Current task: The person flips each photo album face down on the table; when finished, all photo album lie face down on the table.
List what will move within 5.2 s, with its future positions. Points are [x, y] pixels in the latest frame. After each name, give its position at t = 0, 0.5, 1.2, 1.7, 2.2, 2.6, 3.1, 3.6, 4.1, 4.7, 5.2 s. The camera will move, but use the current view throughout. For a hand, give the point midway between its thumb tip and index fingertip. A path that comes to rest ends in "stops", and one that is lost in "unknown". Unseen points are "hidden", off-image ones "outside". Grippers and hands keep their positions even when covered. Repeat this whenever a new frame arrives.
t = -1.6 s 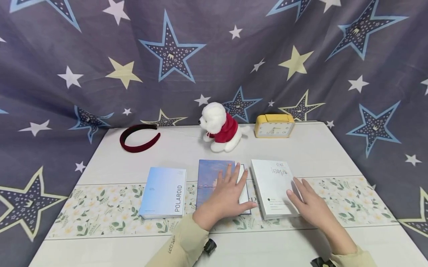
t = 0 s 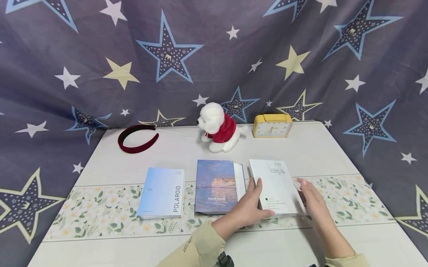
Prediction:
white photo album: [276, 186] [276, 186] [274, 185] [275, 186] [276, 185] [276, 183] [277, 181] [275, 181] [272, 179] [265, 180] [263, 180]
right hand: [296, 180] [297, 179] [299, 176] [299, 176] [297, 175] [294, 176] [292, 175] [287, 176] [275, 181] [262, 185] [258, 191]

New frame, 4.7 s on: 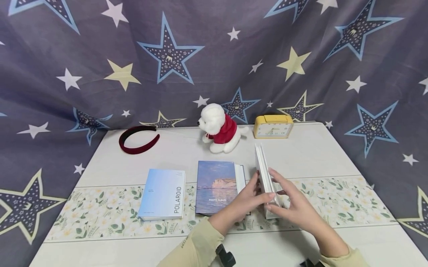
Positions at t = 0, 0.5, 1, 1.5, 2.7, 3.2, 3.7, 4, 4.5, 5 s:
white photo album: [266, 181] [264, 182] [275, 182] [279, 185] stops
left hand: [262, 178] [260, 187] [255, 190] [243, 189] [208, 189] [219, 182] [217, 179] [206, 181] [200, 187] [200, 193]
right hand: [263, 187] [259, 192] [266, 197] [259, 194] [244, 181] [229, 185] [220, 192] [218, 196] [222, 198] [226, 200]

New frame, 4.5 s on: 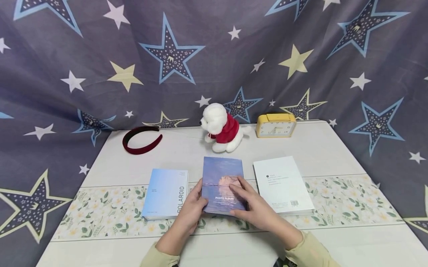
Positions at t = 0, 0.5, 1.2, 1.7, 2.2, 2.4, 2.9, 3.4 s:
light blue Polaroid photo album: [166, 193] [166, 193] [166, 193] [168, 193] [166, 192] [166, 190] [172, 188] [174, 186]
left hand: [203, 187] [203, 193] [166, 184] [154, 187] [155, 186] [158, 185] [169, 181] [170, 181]
right hand: [225, 197] [228, 200] [186, 203] [182, 195] [187, 191] [185, 188] [175, 191] [171, 195]

